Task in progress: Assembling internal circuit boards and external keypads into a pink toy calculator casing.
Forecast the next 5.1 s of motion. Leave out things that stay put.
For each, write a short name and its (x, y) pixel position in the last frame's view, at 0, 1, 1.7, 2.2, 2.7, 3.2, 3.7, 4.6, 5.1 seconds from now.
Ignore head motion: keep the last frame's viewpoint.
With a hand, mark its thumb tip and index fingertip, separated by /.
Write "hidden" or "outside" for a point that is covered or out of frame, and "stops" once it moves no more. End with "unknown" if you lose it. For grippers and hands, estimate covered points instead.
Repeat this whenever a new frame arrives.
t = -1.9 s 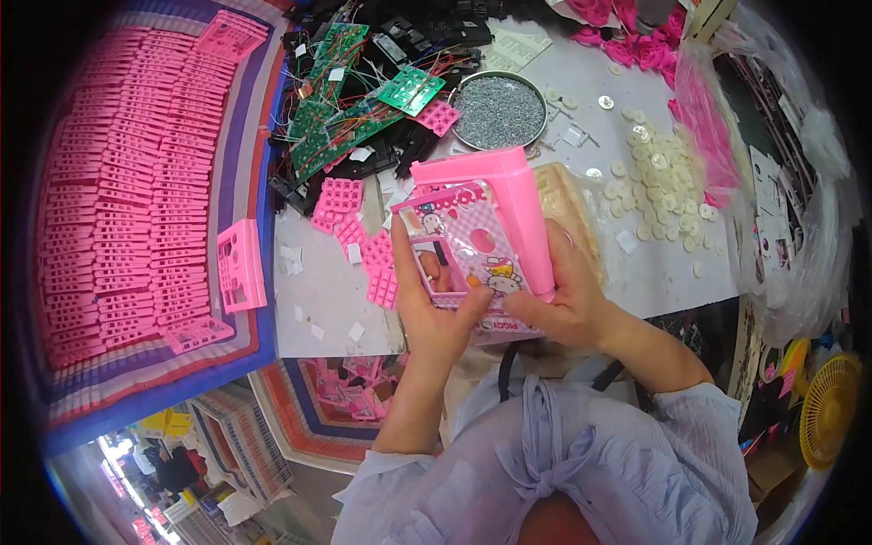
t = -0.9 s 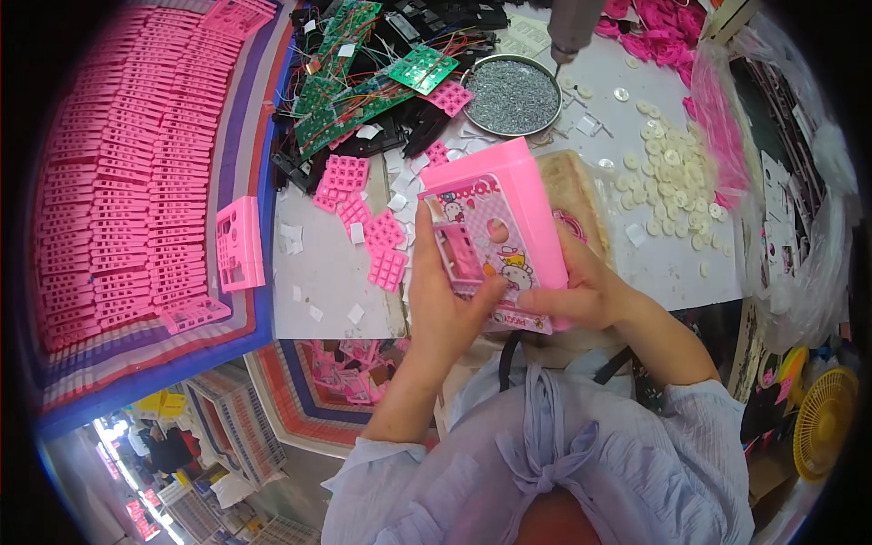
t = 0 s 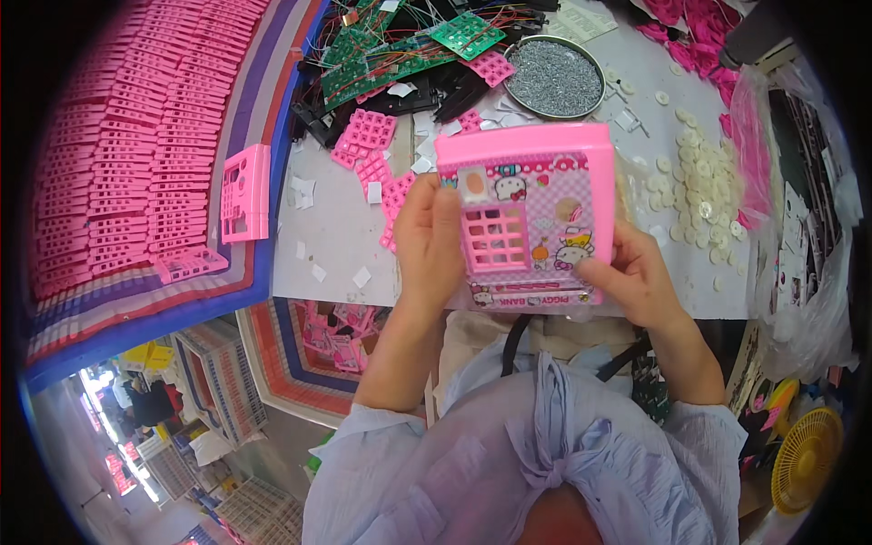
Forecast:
pink toy casing: (526, 211) (566, 218) (566, 212) stops
small white plastic disc: hidden hidden hidden (687, 183) (602, 214) (644, 213) (627, 227) (601, 229) (588, 231)
left hand: (444, 187)/(467, 193) (508, 278)/(539, 256) (543, 295)/(563, 257) (576, 268)/(578, 239) (576, 226)/(574, 208) (572, 243)/(574, 227) (617, 238)/(613, 227) (558, 254)/(574, 225) (558, 249)/(570, 222)
right hand: (583, 266)/(568, 220) (622, 235)/(608, 184) (692, 172)/(693, 151) (667, 183)/(670, 171) (614, 219)/(615, 199) (655, 210)/(656, 187) (641, 226)/(647, 217) (597, 217)/(600, 200) (601, 226)/(605, 211)

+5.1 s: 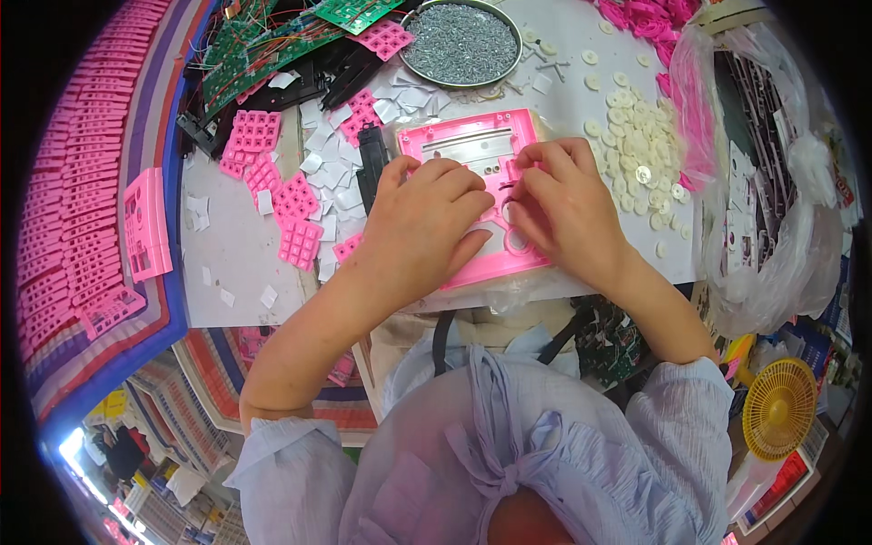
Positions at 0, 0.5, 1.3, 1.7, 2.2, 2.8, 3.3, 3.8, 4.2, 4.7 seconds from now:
small white plastic disc: (508, 211) (511, 206) hidden hidden (477, 244) (495, 262) (514, 204) stops
grey electric screwdriver: (725, 27) (725, 27) (725, 27) (725, 27) (725, 27) (725, 27) (725, 27) (725, 27) (725, 27) (620, 14)
left hand: (475, 236)/(485, 205) (489, 224)/(492, 204) (459, 130)/(449, 115) (503, 220)/(494, 221) (444, 222)/(444, 212) (491, 275)/(486, 268) (455, 240)/(454, 220) (464, 170)/(457, 160) (474, 58)/(464, 57) (468, 48)/(456, 51)
right hand: (523, 204)/(526, 188) (522, 198)/(523, 184) (519, 194)/(526, 176) (520, 207)/(526, 197) (511, 249)/(511, 232) (512, 267)/(512, 247) (527, 199)/(529, 183) (519, 197)/(524, 179) (519, 194)/(523, 174) unknown

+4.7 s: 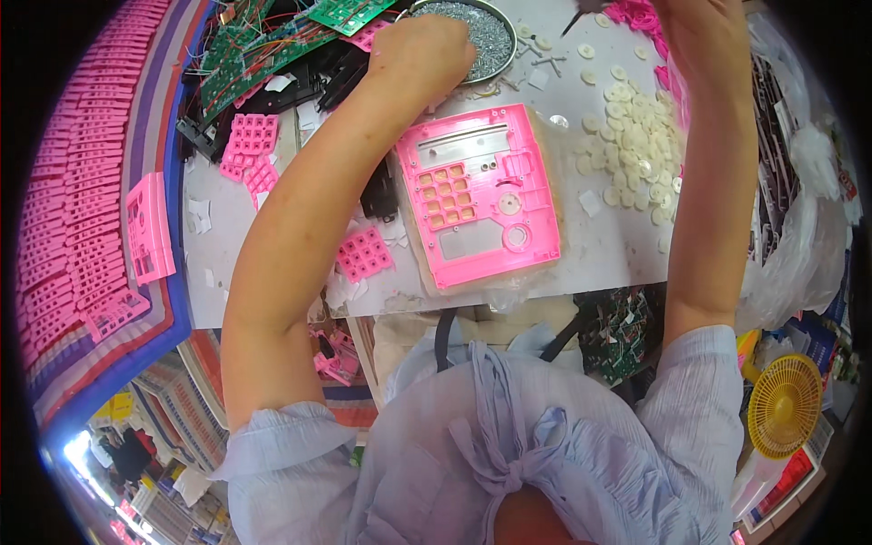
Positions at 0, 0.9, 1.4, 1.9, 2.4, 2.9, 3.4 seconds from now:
grey electric screwdriver: (606, 4) (742, 255) (656, 193) (732, 106) hidden hidden hidden
pink rubber keypad: (292, 200) (292, 200) (292, 200) (292, 200) (282, 186) (394, 234) (454, 221)
left hand: (461, 46)/(449, 50) (518, 248)/(524, 234) (509, 246)/(504, 224) (454, 226)/(449, 192) (258, 193)/(263, 191) (354, 224)/(373, 227) (354, 254)/(373, 243)

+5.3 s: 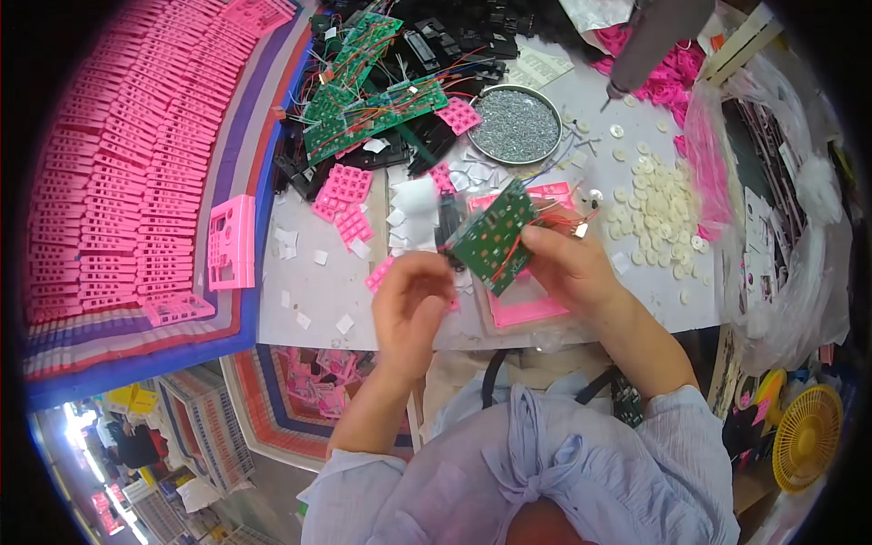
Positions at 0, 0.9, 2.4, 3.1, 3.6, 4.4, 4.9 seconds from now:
green and brown wired circuit board: (493, 237) (486, 243) (428, 256) (427, 261) (466, 305) (531, 260) (516, 253)
left hand: (448, 290)/(449, 259) (476, 286)/(484, 265) (433, 261)/(441, 237) (418, 270)/(439, 241) (477, 318)/(486, 297) (518, 358)/(518, 305) (492, 366)/(495, 319)
right hand: (524, 226)/(495, 210) (506, 243)/(483, 206) (554, 240)/(538, 221) (506, 278)/(502, 262) (578, 327)/(562, 313) (531, 259)/(519, 231) (513, 241)/(503, 214)

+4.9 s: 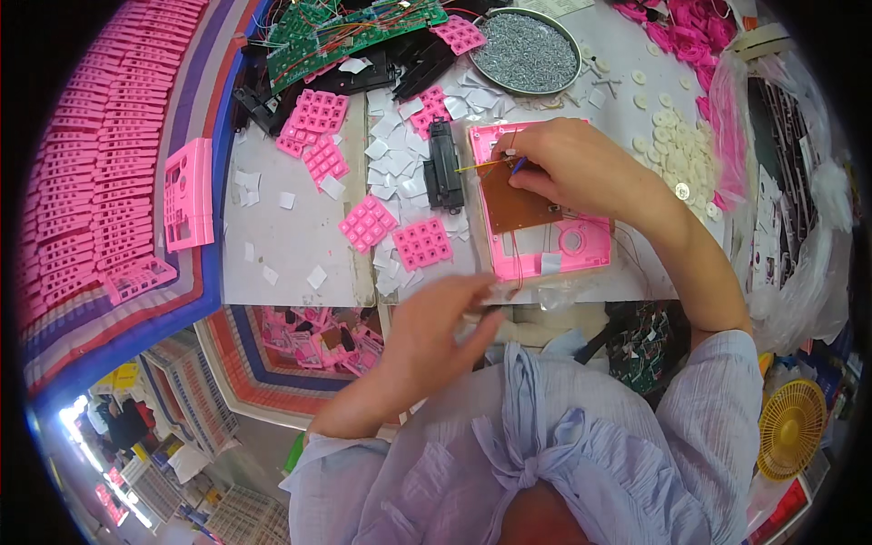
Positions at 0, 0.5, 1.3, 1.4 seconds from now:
left hand: (492, 327)/(496, 272) (516, 284)/(514, 224) (512, 35)/(503, 34) (512, 34)/(500, 32)
right hand: (519, 182)/(508, 150) (531, 250)/(519, 198) stops

